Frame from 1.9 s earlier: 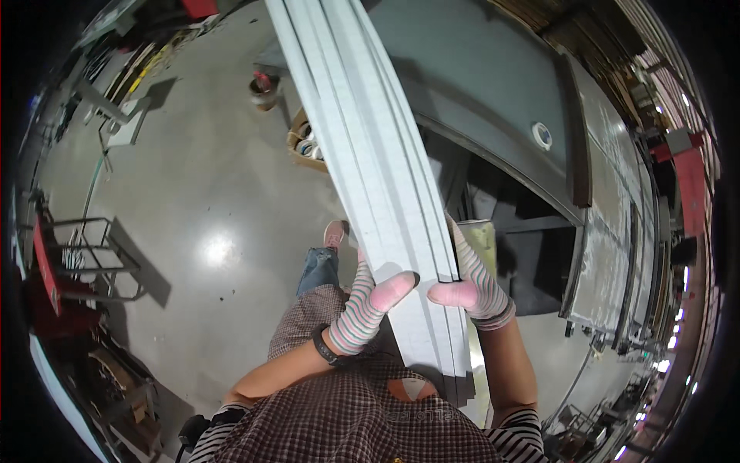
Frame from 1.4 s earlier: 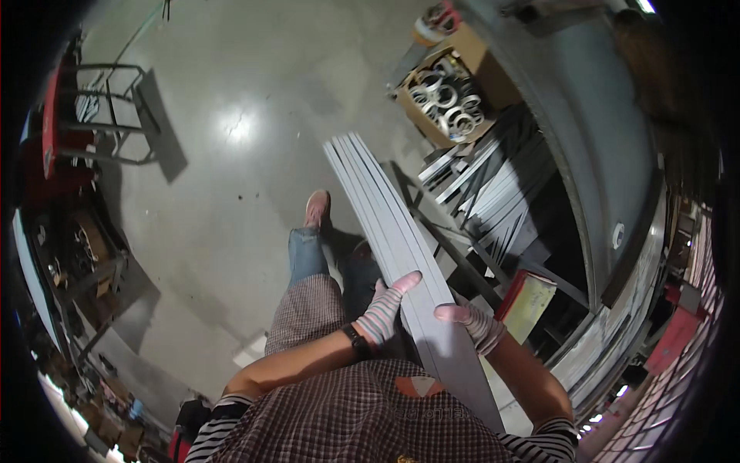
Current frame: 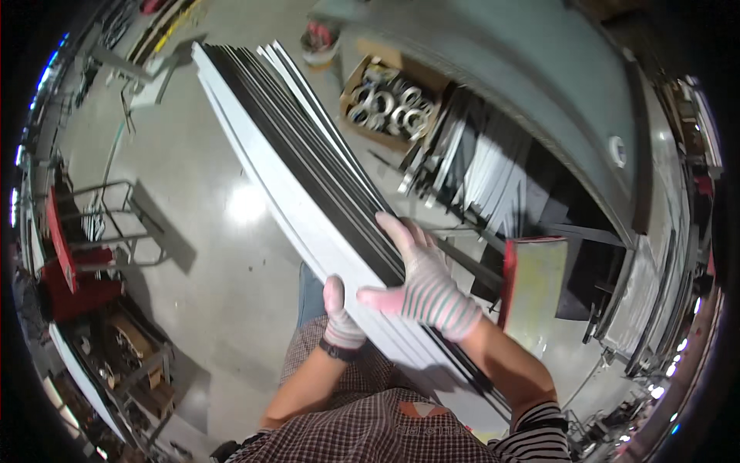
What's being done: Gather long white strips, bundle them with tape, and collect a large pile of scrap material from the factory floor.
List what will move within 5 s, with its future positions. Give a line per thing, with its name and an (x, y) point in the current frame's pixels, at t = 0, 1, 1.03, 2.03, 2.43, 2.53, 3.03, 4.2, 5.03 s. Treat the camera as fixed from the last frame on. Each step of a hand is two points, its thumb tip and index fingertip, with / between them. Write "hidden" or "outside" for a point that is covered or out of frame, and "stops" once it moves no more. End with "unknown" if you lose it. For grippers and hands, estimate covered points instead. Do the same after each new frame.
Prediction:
bundle of long white and dark gray strips: (341, 243) (580, 147) (586, 144) (595, 173) hidden hidden (632, 153) (582, 157) (557, 176)
left hand: (330, 280)/(370, 246) (601, 205)/(577, 175) (606, 210)/(583, 174) (594, 232)/(575, 217) (643, 275)/(623, 246) (661, 267)/(641, 240) (635, 152)/(615, 158) (582, 168)/(566, 177) (546, 210)/(537, 198)
right hand: (370, 296)/(390, 218) (601, 206)/(582, 189) (608, 207)/(589, 186) (628, 220)/(598, 178) unknown

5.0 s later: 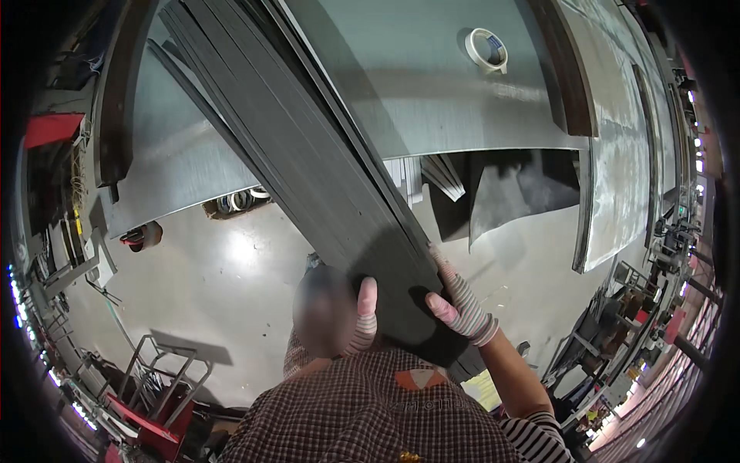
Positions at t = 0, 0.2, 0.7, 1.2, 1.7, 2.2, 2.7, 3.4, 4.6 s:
bundle of long white and dark gray strips: (358, 231) (361, 229) (369, 237) (352, 205) (357, 191) (353, 205) stops
roll of white tape: (487, 50) (487, 50) (487, 50) (487, 50) (487, 50) (489, 45) (390, 250) (411, 283) (285, 273)
left hand: (359, 292)/(355, 264) (368, 279)/(362, 262) (375, 280)/(358, 255) (338, 219)/(294, 186) (351, 204)/(323, 182) (313, 226)/(262, 192) (369, 266)/(367, 227) (371, 317)/(367, 300) (289, 261)/(293, 259)
right hand: (429, 302)/(435, 253) (436, 300)/(444, 252) (403, 259)/(410, 199) (415, 270)/(416, 229) (401, 214)/(403, 181) (474, 46)/(483, 39) (396, 278)/(386, 232) (401, 340)/(397, 306) (343, 268)/(394, 196)

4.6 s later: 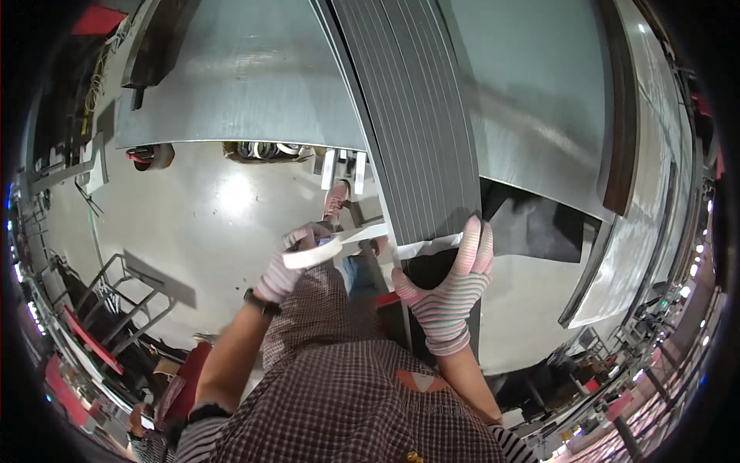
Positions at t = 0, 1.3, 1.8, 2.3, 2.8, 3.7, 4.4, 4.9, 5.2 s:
bundle of long white and dark gray strips: (434, 208) (448, 282) (445, 296) (451, 321) (463, 342) (451, 295) (433, 283) (439, 297) (440, 301)
left hand: (324, 239)/(328, 238) (436, 230)/(413, 183) (434, 232)/(408, 183) (416, 159)/(389, 150) (485, 109)/(492, 55) (494, 125)/(490, 63) (489, 125)/(485, 60) stops
right hand: (397, 268)/(480, 218) (466, 203)/(457, 204) (482, 275)/(476, 262) (459, 419)/(471, 402) (447, 416)/(451, 407) (445, 407)/(446, 403) (445, 413)/(444, 411) (440, 430)/(444, 427) (436, 429)/(440, 424)

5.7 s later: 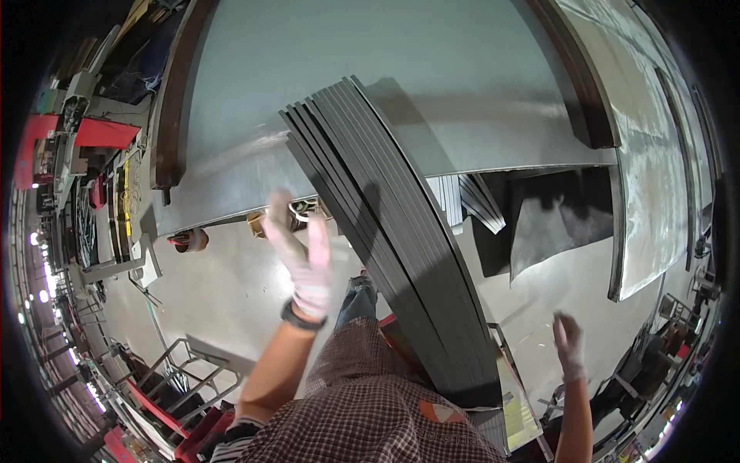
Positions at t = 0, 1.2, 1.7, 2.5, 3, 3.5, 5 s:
bundle of long white and dark gray strips: (422, 284) (424, 298) (399, 244) (405, 264) (426, 268) (438, 286) (397, 144)
roll of white tape: hidden hidden (391, 279) (363, 260) (344, 247) hidden hidden
left hand: (330, 214)/(296, 187) (378, 220)/(364, 211) (369, 317)/(362, 307) (391, 230)/(399, 223) (342, 236)/(382, 238) (365, 202)/(354, 182) (411, 268)/(415, 254)
right hand: (556, 338)/(560, 324) (433, 235)/(445, 221) (397, 333)/(358, 308) (388, 248)/(430, 182) (347, 283)/(352, 259) (472, 234)/(475, 233) (473, 244)/(473, 247)

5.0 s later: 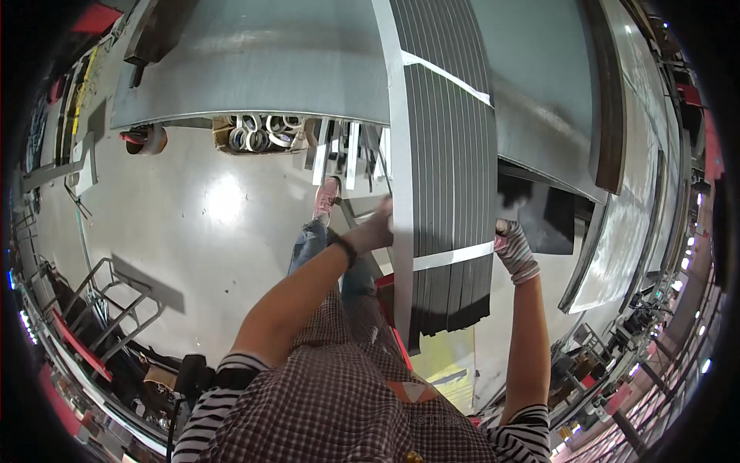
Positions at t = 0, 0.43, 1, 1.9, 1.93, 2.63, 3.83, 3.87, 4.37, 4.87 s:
bundle of long white and dark gray strips: (445, 98) (443, 98) (482, 112) (439, 95) (432, 91) (382, 26) hidden hidden hidden hidden
roll of white tape: hidden (348, 243) (466, 291) (593, 109) (589, 107) (540, 64) hidden hidden hidden hidden
left hand: (401, 227)/(405, 213) (354, 254)/(361, 242) (509, 227)/(527, 217) (444, 316)/(472, 320) (437, 317)/(467, 319) (331, 126)/(343, 121) unknown
right hand: (488, 224)/(487, 227) (409, 284)/(456, 235) (433, 322)/(441, 312) (554, 112)/(562, 84) (549, 109)/(557, 80) (399, 96)/(420, 84) unknown

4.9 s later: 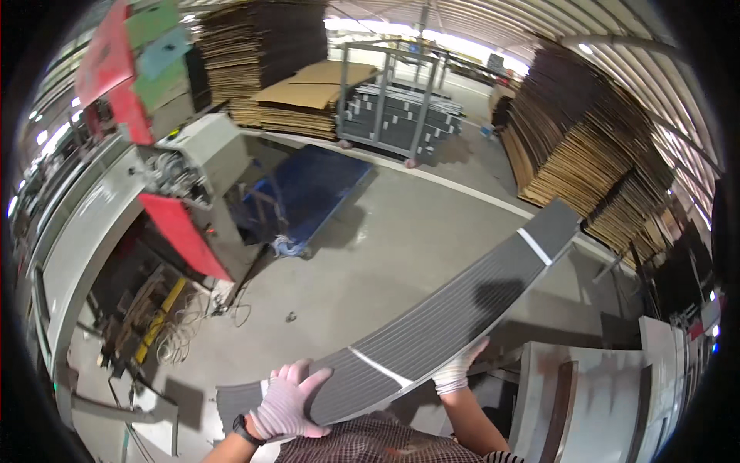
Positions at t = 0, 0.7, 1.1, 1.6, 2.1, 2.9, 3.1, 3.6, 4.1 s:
bundle of long white and dark gray strips: (410, 347) (506, 161) (520, 110) (526, 92) (493, 92) (439, 82) (428, 90) (428, 98) hidden
left hand: (331, 433)/(329, 373) (463, 158)/(468, 138) (495, 121)/(496, 111) (517, 109)/(510, 102) (497, 99)/(495, 101) (456, 82)/(452, 86) (460, 96)/(459, 99) (498, 127)/(499, 131) (495, 135)/(494, 140)
right hand: (491, 340)/(458, 315) (526, 157)/(521, 151) (531, 112)/(527, 109) (531, 102)/(529, 104) (508, 100)/(513, 100) (467, 91)/(465, 88) (451, 92)/(449, 90) (458, 109)/(458, 110) (477, 128)/(478, 130)

